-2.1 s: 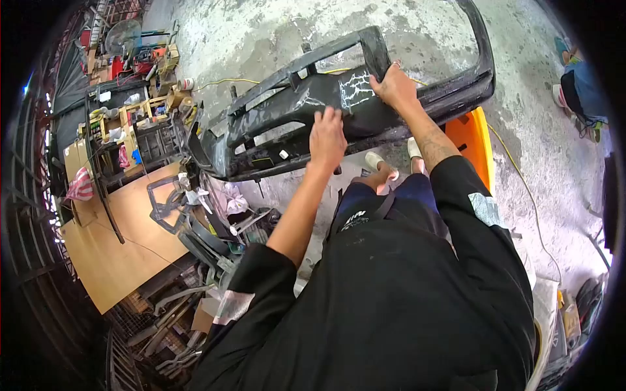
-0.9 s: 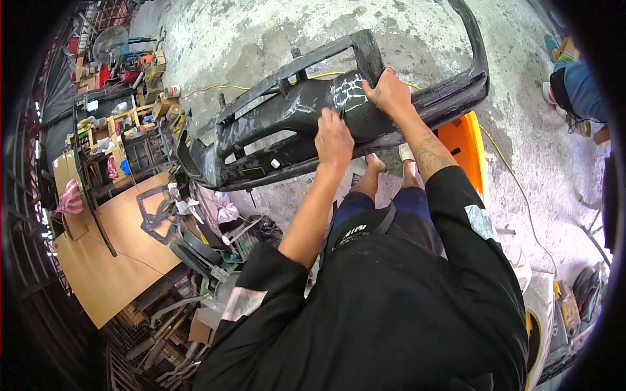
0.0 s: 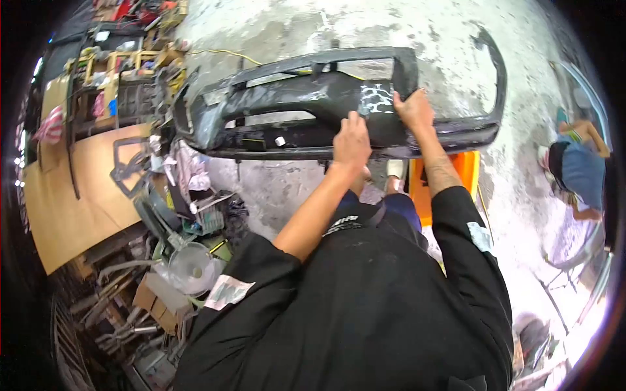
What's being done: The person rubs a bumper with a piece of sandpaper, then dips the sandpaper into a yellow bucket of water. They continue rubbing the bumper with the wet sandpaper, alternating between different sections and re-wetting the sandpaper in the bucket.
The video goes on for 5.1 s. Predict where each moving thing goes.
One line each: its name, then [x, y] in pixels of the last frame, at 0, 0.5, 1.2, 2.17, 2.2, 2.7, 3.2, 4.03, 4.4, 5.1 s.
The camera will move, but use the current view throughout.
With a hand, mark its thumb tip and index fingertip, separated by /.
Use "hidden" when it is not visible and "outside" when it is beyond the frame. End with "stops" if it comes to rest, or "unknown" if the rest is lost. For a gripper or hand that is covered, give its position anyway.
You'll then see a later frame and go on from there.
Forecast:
black sandpaper wrapped on a sanding block: [354, 119] [355, 103] [364, 119] [365, 114] [366, 110] [367, 121] [351, 102] [278, 87] [278, 88] [249, 84]
small white chalk-like piece: [280, 141] [280, 141] [280, 141] [280, 141] [280, 141] [280, 141] [280, 141] [280, 141] [280, 141] [302, 130]
left hand: [364, 132]/[361, 124] [364, 117]/[360, 114] [370, 125]/[366, 120] [368, 120]/[365, 118] [368, 116]/[365, 114] [370, 125]/[365, 125] [357, 102]/[350, 99] [277, 82]/[279, 82] [277, 82]/[280, 81] [248, 80]/[251, 79]
right hand: [395, 93]/[418, 96] [394, 95]/[419, 101] [398, 95]/[419, 98] [397, 96]/[418, 97] [397, 96]/[418, 97] [396, 98]/[418, 97] [398, 94]/[423, 92] [367, 133]/[372, 111] [360, 138]/[364, 111] [278, 147]/[275, 139]

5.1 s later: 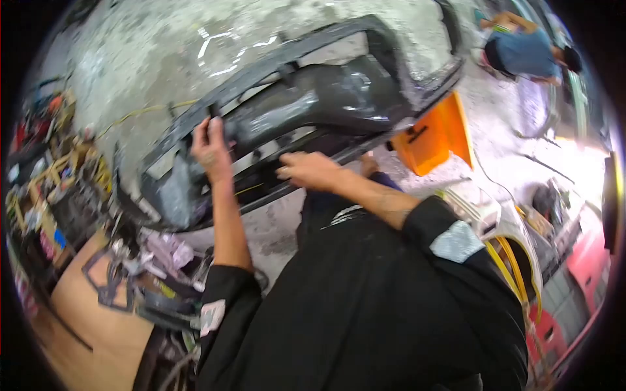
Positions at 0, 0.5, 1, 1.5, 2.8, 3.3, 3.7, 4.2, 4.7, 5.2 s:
black sandpaper wrapped on a sanding block: [216, 125] [220, 126] [221, 125] [235, 131] [423, 129] [414, 126] [421, 130] [450, 141] [371, 99] [353, 103]
small white chalk-like piece: [312, 149] [338, 127] [369, 109] [331, 156] hidden hidden hidden [330, 156] stops
left hand: [215, 119]/[214, 117] [214, 118]/[213, 115] [216, 118]/[215, 116] [228, 122]/[228, 117] [436, 114]/[435, 111] [426, 115]/[424, 115] [434, 114]/[434, 117] [451, 133]/[451, 132] [361, 85]/[374, 84] [345, 92]/[351, 84]
right hand: [294, 181]/[284, 173] [342, 134]/[342, 119] [374, 114]/[369, 103] [339, 168]/[335, 151] [432, 163]/[431, 161] [421, 129]/[417, 127] [440, 134]/[435, 128] [464, 149]/[460, 146] [406, 113]/[399, 110] [367, 118]/[365, 120]

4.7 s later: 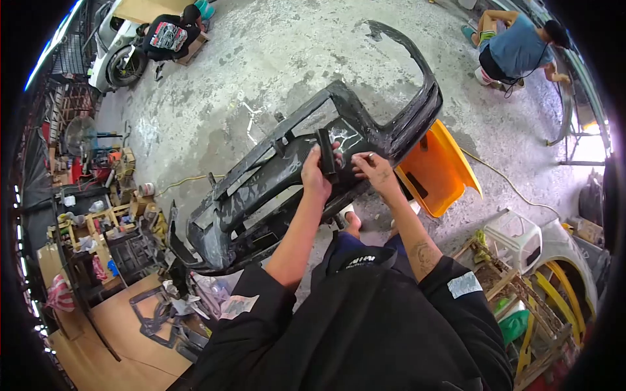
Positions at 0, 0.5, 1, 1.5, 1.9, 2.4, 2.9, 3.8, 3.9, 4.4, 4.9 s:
black sandpaper wrapped on a sanding block: [327, 154] [306, 161] [301, 178] [302, 189] [302, 190] [305, 192] [293, 198] [315, 155] [321, 157] [333, 160] [340, 164]
left hand: [314, 146]/[328, 142] [295, 155]/[305, 147] [301, 175]/[310, 178] [301, 182]/[310, 183] [295, 180]/[310, 188] [296, 182]/[311, 187] [300, 202]/[307, 202] [319, 164]/[315, 153] [330, 163]/[322, 152] [340, 162]/[333, 156] [344, 170]/[340, 165]
right hand: [357, 157]/[356, 157] [314, 170]/[319, 171] [319, 179]/[323, 171] [318, 185]/[319, 167] [317, 182]/[316, 169] [318, 184]/[315, 172] [320, 203]/[334, 174] [350, 123]/[367, 116] stops

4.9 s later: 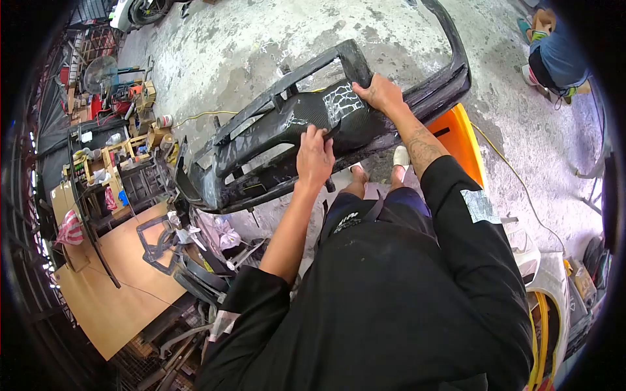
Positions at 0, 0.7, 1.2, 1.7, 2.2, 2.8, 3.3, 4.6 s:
black sandpaper wrapped on a sanding block: [327, 133] [321, 118] [322, 121] [307, 124] [329, 128] [329, 121] [330, 125] [330, 132]
left hand: [330, 140]/[326, 134] [324, 128]/[320, 119] [325, 128]/[320, 121] [313, 133]/[305, 125] [334, 133]/[326, 130] [332, 128]/[324, 124] [333, 131]/[327, 128] [334, 138]/[329, 134]

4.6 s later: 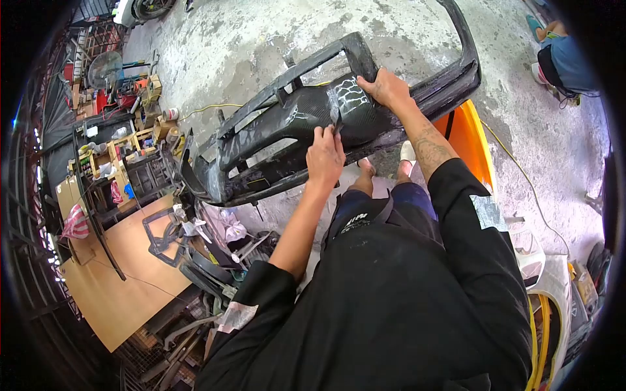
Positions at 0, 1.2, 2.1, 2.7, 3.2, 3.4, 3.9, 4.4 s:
black sandpaper wrapped on a sanding block: [334, 127] [321, 121] [327, 129] [332, 124] [334, 131] [331, 133] [327, 118] [319, 115]
left hand: [337, 133]/[332, 129] [328, 133]/[324, 129] [335, 133]/[328, 130] [333, 132]/[328, 128] [338, 139]/[333, 131] [342, 138]/[335, 130] [336, 127]/[330, 120] [325, 122]/[317, 120]

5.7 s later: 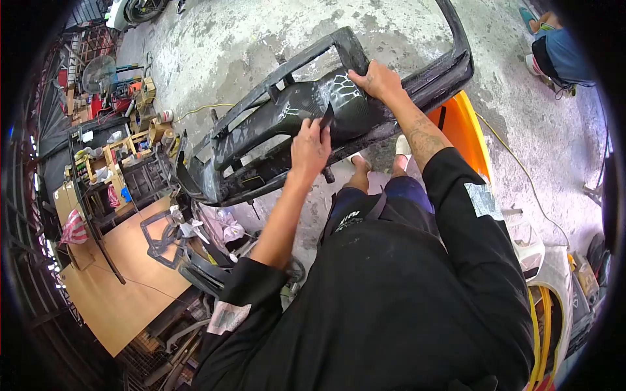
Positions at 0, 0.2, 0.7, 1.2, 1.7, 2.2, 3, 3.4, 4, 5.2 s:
black sandpaper wrapped on a sanding block: [325, 118] [324, 122] [317, 115] [312, 111] [315, 114] [323, 119] [259, 118] [267, 110] [267, 99] [262, 106]
left hand: [327, 125]/[322, 122] [328, 124]/[323, 119] [327, 123]/[322, 119] [319, 116]/[314, 113] [322, 119]/[317, 115] [325, 126]/[320, 121] [264, 127]/[260, 128] [269, 116]/[265, 108] [270, 102]/[270, 92] [265, 106]/[262, 97]
right hand: [348, 75]/[372, 72] [348, 73]/[373, 71] [349, 74]/[373, 72] [347, 77]/[371, 76] [347, 74]/[372, 72] [348, 74]/[373, 73] [347, 73]/[374, 72] [345, 73]/[375, 65] [336, 115]/[333, 97] [334, 132]/[325, 107]

